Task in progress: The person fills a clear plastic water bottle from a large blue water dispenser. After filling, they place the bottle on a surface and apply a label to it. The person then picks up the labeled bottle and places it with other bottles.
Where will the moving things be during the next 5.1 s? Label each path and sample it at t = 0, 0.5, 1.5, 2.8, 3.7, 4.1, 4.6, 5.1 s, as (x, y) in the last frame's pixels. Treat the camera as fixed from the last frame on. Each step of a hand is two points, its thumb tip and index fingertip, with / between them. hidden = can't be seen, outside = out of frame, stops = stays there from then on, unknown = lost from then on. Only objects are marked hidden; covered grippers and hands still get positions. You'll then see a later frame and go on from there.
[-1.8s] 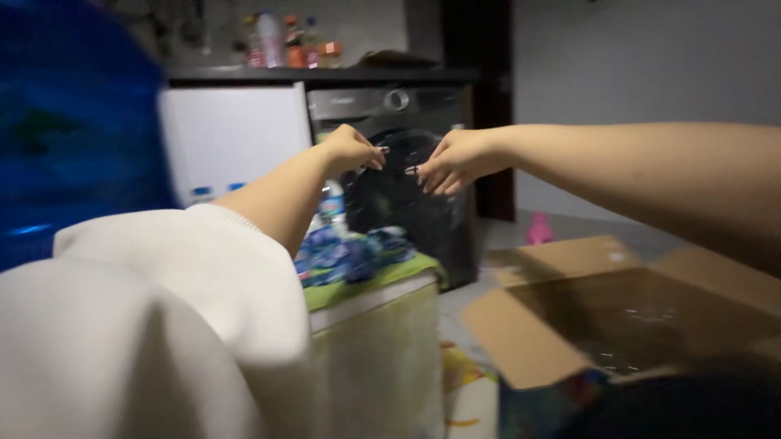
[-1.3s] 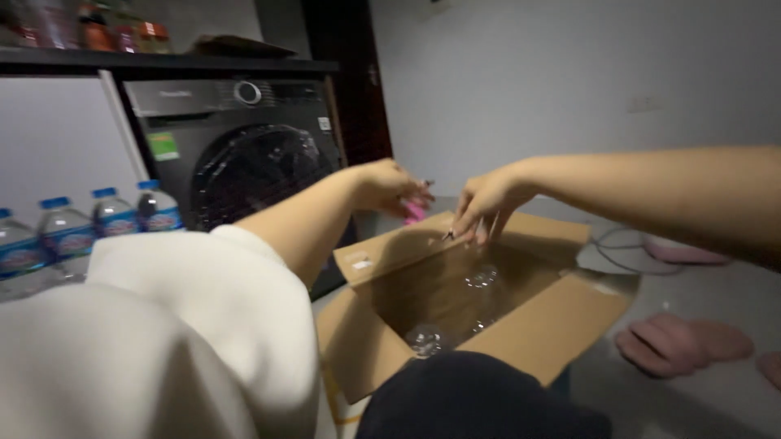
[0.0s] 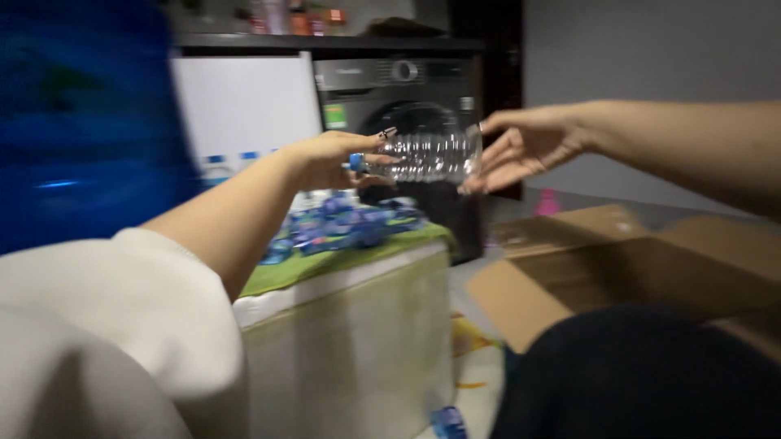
clear plastic bottle: (422, 159) (275, 212) (276, 278) (320, 322) outside outside outside outside
blue bottle cap: (356, 162) (238, 141) (258, 201) (290, 254) (268, 279) stops
blue dispenser tap handle: hidden hidden hidden (87, 296) (87, 296) (91, 301) (101, 297) (107, 292)
left hand: (391, 140)/(391, 148) (249, 101)/(284, 135) (283, 191)/(256, 192) (288, 258)/(287, 250) (61, 258)/(80, 245) (98, 290)/(93, 284) (104, 285)/(102, 284) (118, 272)/(113, 275)
right hand: (476, 135)/(471, 168) (288, 192)/(255, 207) (272, 274)/(269, 262) (318, 311)/(316, 294) outside/(120, 424) outside/(97, 411) (98, 422)/(118, 401) (96, 421)/(110, 401)

